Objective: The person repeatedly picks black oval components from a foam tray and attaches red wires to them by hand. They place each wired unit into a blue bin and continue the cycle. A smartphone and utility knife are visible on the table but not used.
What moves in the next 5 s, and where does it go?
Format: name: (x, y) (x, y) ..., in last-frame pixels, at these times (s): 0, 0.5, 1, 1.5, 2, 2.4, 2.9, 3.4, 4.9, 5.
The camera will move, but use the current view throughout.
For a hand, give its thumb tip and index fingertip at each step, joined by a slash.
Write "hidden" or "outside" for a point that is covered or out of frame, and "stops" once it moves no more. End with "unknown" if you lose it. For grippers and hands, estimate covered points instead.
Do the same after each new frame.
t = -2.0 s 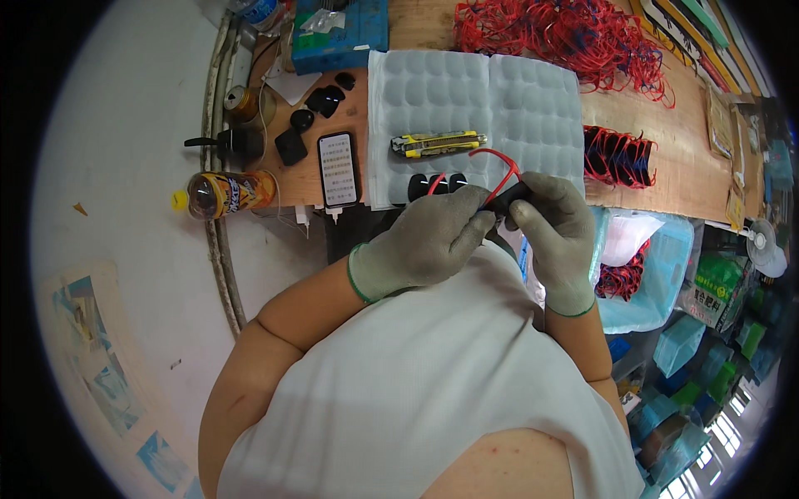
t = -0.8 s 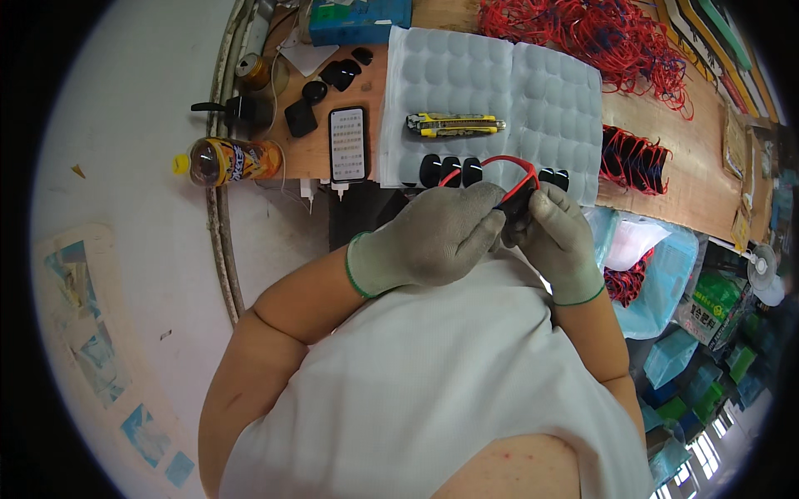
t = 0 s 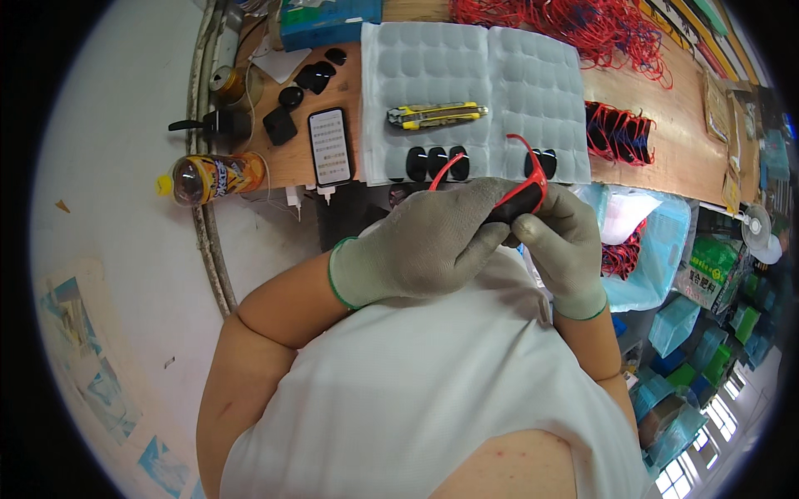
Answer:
red and blue sunglasses frame: (512, 197) (536, 197) (544, 185) (543, 177) (508, 174) (513, 173) (510, 144) (495, 139) (651, 148) (651, 148)
red and blue sunglasses frame: hidden hidden hidden hidden hidden hidden hidden hidden (433, 145) (445, 158)
black oval lens: (517, 206) (564, 205) (567, 201) hidden hidden hidden hidden hidden hidden hidden
black oval lens: (417, 163) (417, 163) (407, 161) (471, 159) (516, 186) (541, 187) (554, 158) (547, 138) hidden hidden
black oval lens: (533, 163) (533, 163) (533, 163) (533, 163) (533, 163) (533, 163) (533, 163) (533, 163) (520, 161) (507, 177)
left hand: (499, 231)/(511, 195) (534, 236)/(546, 201) (412, 160)/(394, 151) (469, 158)/(463, 146) (502, 163)/(513, 165) (538, 168)/(529, 175) (552, 164)/(556, 160) (557, 141)/(568, 125) (440, 161)/(448, 137) (448, 171)/(458, 146)
right hand: (521, 220)/(507, 203) (566, 220)/(563, 179) (569, 222)/(568, 156) (544, 210)/(539, 175) (533, 208)/(517, 207) (556, 206)/(548, 201) (564, 187)/(562, 181) (561, 167)/(558, 161) (530, 176)/(529, 161) (521, 181)/(520, 161)

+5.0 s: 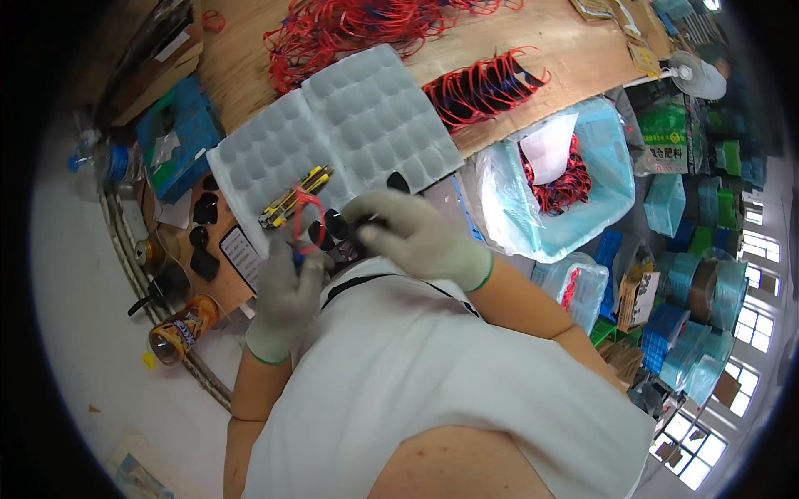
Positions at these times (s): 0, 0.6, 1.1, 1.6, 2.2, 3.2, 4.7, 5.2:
red and blue sunglasses frame: (303, 245) (365, 225) (336, 231) (323, 255) (368, 194) (424, 273) (376, 241) (369, 236)
black oval lens: (363, 225) (369, 238) (344, 242) (316, 268) (349, 215) (431, 277) hidden hidden
black oval lens: (320, 236) (320, 236) (320, 236) (320, 236) (320, 236) (320, 236) (380, 252) (385, 246)
left hand: (311, 254)/(310, 226) (352, 263)/(360, 261) (325, 267)/(330, 260) (326, 294)/(313, 260) (364, 231)/(362, 191) (401, 276)/(400, 260) (359, 249)/(374, 244) (363, 261)/(369, 251)
right hand: (375, 221)/(364, 205) (388, 215)/(372, 234) (353, 245)/(342, 252) (345, 283)/(339, 293) (504, 183)/(518, 177) (451, 282)/(426, 260) (413, 271)/(408, 270) (401, 266)/(393, 263)

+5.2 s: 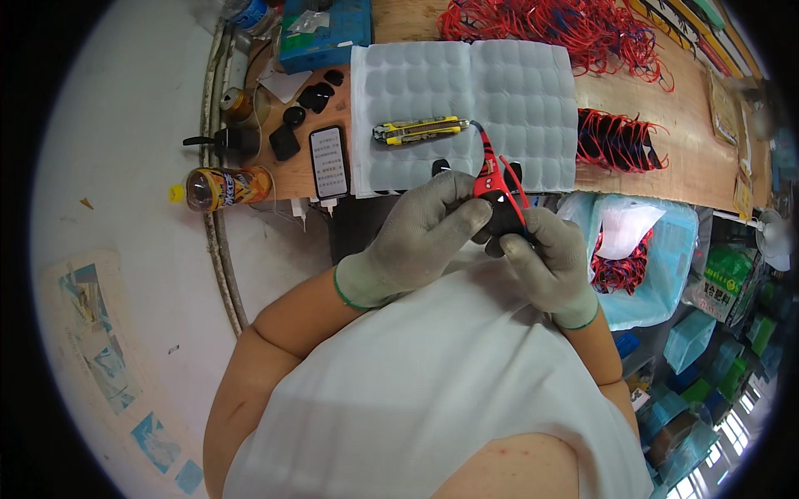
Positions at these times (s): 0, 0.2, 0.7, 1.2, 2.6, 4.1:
red and blue sunglasses frame: (499, 193) (483, 176) (491, 184) (597, 111) (651, 150) (662, 136)
red and blue sunglasses frame: hidden hidden hidden hidden outside (493, 178)
black oval lens: (501, 212) (482, 190) (487, 201) (578, 127) hidden hidden
left hand: (486, 210)/(491, 206) (471, 207)/(476, 199) (470, 213)/(468, 201) (565, 141)/(569, 143) outside (489, 205)/(493, 179)
right hand: (509, 237)/(501, 230) (485, 220)/(483, 213) (480, 225)/(486, 208) (579, 152)/(558, 154) (661, 142)/(662, 144) (512, 192)/(526, 148)

